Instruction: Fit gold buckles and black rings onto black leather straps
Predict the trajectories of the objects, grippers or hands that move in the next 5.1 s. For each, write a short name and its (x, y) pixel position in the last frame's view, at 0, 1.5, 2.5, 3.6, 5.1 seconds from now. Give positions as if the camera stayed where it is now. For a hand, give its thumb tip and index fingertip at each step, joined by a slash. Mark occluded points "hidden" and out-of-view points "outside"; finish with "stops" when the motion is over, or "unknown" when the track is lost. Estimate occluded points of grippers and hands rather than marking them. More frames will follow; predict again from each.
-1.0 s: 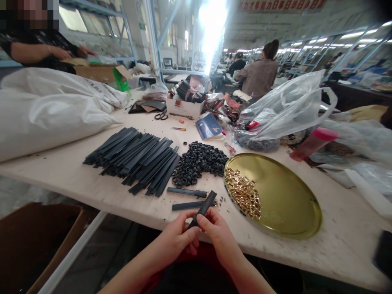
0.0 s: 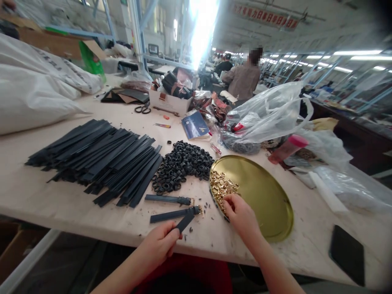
black leather strap: (185, 221) (178, 229) (183, 237) (176, 212) (176, 244)
gold buckle: (224, 201) (189, 220) (179, 241) (174, 220) (178, 249)
black ring: hidden hidden hidden (189, 187) (183, 241)
left hand: (181, 229)/(181, 240) (177, 234)/(180, 243) (183, 241)/(184, 249) (175, 216)/(177, 222) (175, 247)/(182, 235)
right hand: (222, 201)/(221, 202) (192, 222)/(193, 214) (190, 229)/(188, 240) (187, 189)/(185, 193) (187, 236)/(185, 235)

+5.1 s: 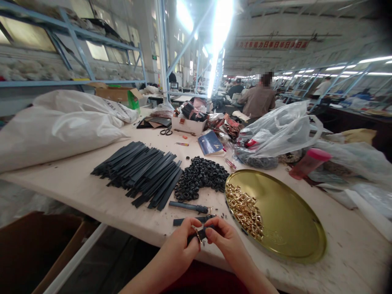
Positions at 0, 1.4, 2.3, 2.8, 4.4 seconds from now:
black leather strap: (198, 234) (206, 248) (191, 223) (193, 220) (202, 211)
black leather strap: hidden hidden hidden (168, 185) (202, 206)
gold buckle: (200, 238) (210, 242) hidden hidden hidden
black ring: (204, 233) (206, 248) hidden hidden hidden
left hand: (198, 237)/(203, 229) (209, 255)/(213, 245) (166, 187)/(165, 187) (169, 185)/(166, 184) (197, 214)/(200, 217)
right hand: (207, 227)/(205, 230) (210, 241)/(209, 242) (204, 210)/(203, 205) (206, 209)/(206, 203) (213, 193)/(211, 191)

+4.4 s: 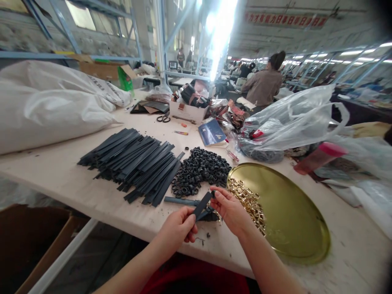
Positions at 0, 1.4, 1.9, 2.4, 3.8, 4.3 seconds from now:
black leather strap: (202, 206) hidden hidden (211, 216) (204, 218) (207, 226)

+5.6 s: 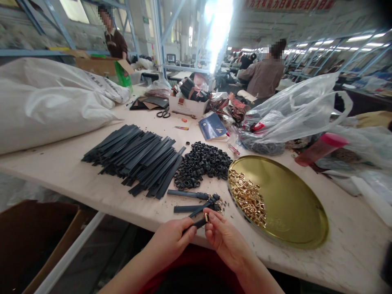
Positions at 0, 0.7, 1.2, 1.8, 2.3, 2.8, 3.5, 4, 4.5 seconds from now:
black leather strap: (198, 224) (204, 227) (209, 239) (194, 203) (199, 192) (203, 222) (200, 232) (201, 227) (203, 228)
gold buckle: (206, 217) (200, 234) (202, 242) hidden hidden (202, 222) (198, 230) (204, 222) (217, 221)
black ring: hidden hidden hidden (211, 174) (208, 187) (211, 218) (206, 232) (204, 229) (206, 228)
left hand: (195, 228)/(196, 239) (205, 235)/(201, 242) (209, 248)/(201, 258) (193, 203)/(193, 209) (198, 193)/(198, 199) (205, 223)/(204, 232) (201, 232)/(198, 225) (200, 228)/(200, 224) (209, 233)/(205, 232)
right hand: (210, 214)/(207, 210) (207, 229)/(204, 230) (206, 242)/(210, 243) (212, 176)/(210, 176) (208, 188)/(206, 192) (213, 216)/(213, 217) (209, 224)/(204, 226) (204, 227)/(205, 227) (208, 217)/(213, 226)

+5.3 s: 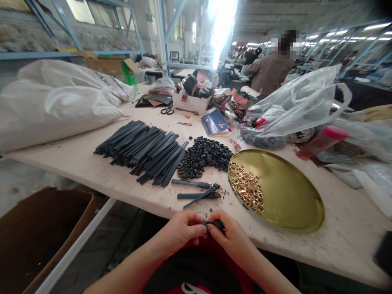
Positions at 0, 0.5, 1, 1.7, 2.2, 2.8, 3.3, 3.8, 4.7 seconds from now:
black leather strap: (209, 225) (207, 227) (209, 220) (187, 191) (190, 190) hidden hidden hidden (190, 192)
black leather strap: hidden hidden hidden hidden (178, 157) (181, 200) (179, 195) (184, 205) (207, 202)
black ring: hidden hidden hidden hidden hidden hidden (197, 163) (212, 171) (208, 201)
left hand: (212, 231)/(210, 232) (206, 227)/(212, 226) (207, 222)/(205, 232) (178, 164)/(177, 166) (178, 166)/(181, 165) (187, 192)/(193, 188) (185, 184)/(190, 184) (191, 196)/(196, 191) (203, 204)/(205, 195)
right hand: (209, 226)/(209, 226) (210, 226)/(208, 228) (210, 214)/(207, 215) (202, 181)/(201, 182) (209, 180)/(207, 174) (211, 171)/(211, 171) (199, 165)/(199, 164) (209, 166)/(213, 172) (205, 201)/(207, 200)

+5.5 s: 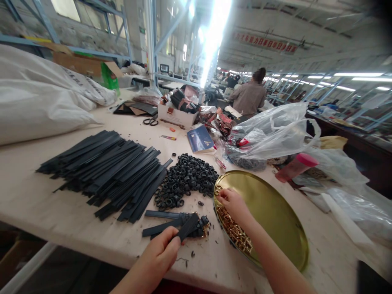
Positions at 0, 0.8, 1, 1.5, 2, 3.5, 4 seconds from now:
black leather strap: (187, 228) (176, 252) (190, 272) (187, 264) (185, 253) (179, 227) (182, 230)
gold buckle: (218, 192) (194, 263) (199, 247) (192, 252) (179, 257) hidden hidden
black ring: hidden hidden hidden hidden hidden (199, 205) (196, 228)
left hand: (181, 236)/(179, 247) (174, 268)/(174, 276) (184, 285)/outside (188, 270)/(190, 278) (185, 262)/(183, 272) (178, 231)/(175, 244) (186, 231)/(186, 242)
right hand: (218, 197)/(218, 200) (197, 264)/(199, 251) (200, 246)/(203, 240) (197, 246)/(195, 235) (184, 256)/(183, 250) (201, 203)/(199, 206) (197, 232)/(197, 227)

